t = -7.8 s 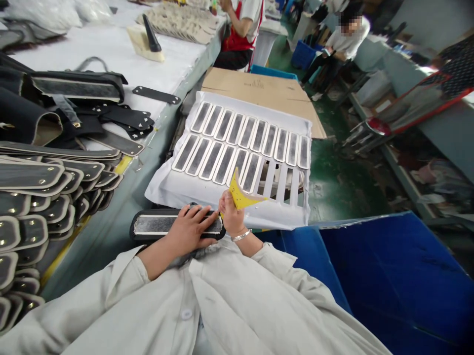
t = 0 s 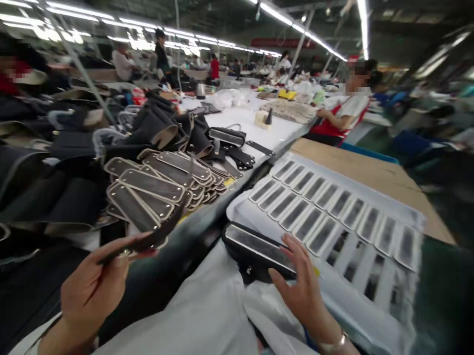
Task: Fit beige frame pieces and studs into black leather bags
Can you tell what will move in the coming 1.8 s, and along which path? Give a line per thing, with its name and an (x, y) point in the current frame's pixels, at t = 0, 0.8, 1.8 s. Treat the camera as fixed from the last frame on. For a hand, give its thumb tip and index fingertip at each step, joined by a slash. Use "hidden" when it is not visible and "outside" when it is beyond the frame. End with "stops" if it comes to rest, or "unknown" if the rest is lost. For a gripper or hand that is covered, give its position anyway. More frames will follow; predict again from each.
black studded leather panel: (159, 233) (262, 264) (262, 243)
left hand: (134, 257)/(135, 236) (227, 231)/(226, 235) (230, 225)/(226, 232)
right hand: (275, 268)/(288, 240) (289, 290)/(284, 293) (292, 251)/(299, 266)

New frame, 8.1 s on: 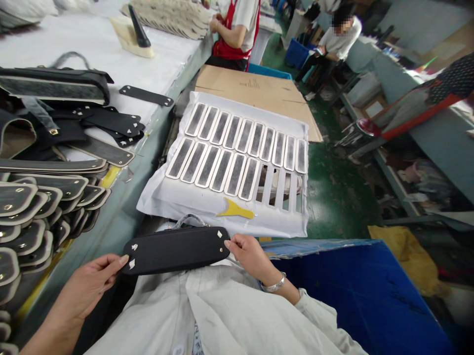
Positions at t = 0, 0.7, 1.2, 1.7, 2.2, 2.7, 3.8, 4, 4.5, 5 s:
black leather bag: (178, 231) (178, 231) (178, 231) (178, 231) (178, 231) (178, 231) (175, 250) stops
left hand: (130, 260)/(125, 264) (130, 258)/(123, 266) (123, 255)/(119, 267) (118, 255)/(110, 268) (118, 257)/(114, 268) (119, 255)/(114, 267) (211, 261)/(210, 247) (212, 261)/(211, 248) (214, 260)/(212, 248) (217, 260)/(215, 245)
right hand: (227, 242)/(236, 254) (225, 243)/(232, 255) (218, 241)/(230, 253) (214, 242)/(229, 253) (214, 244)/(229, 254) (215, 242)/(228, 252) (225, 245)/(233, 256) (225, 244)/(233, 254) (227, 244)/(235, 254) (230, 240)/(238, 249)

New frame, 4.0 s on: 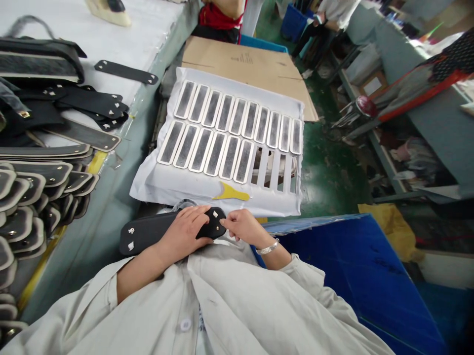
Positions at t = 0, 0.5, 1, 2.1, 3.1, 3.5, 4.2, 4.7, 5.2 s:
black leather bag: (173, 232) (173, 233) (174, 233) (183, 228) (181, 232) (180, 237) (181, 232) (181, 228) (182, 228)
left hand: (209, 237)/(207, 226) (211, 237)/(208, 226) (214, 236)/(211, 223) (114, 237)/(115, 247) (115, 238)/(111, 243) (120, 234)/(121, 230) (142, 245)/(123, 216) (143, 245)/(129, 219) (138, 233)/(139, 217)
right hand: (221, 221)/(229, 230) (222, 221)/(231, 230) (225, 218)/(233, 226) (141, 252)/(135, 218) (155, 247)/(148, 226) (198, 232)/(196, 216) (158, 250)/(162, 215) (156, 250)/(149, 217) (149, 250)/(149, 218)

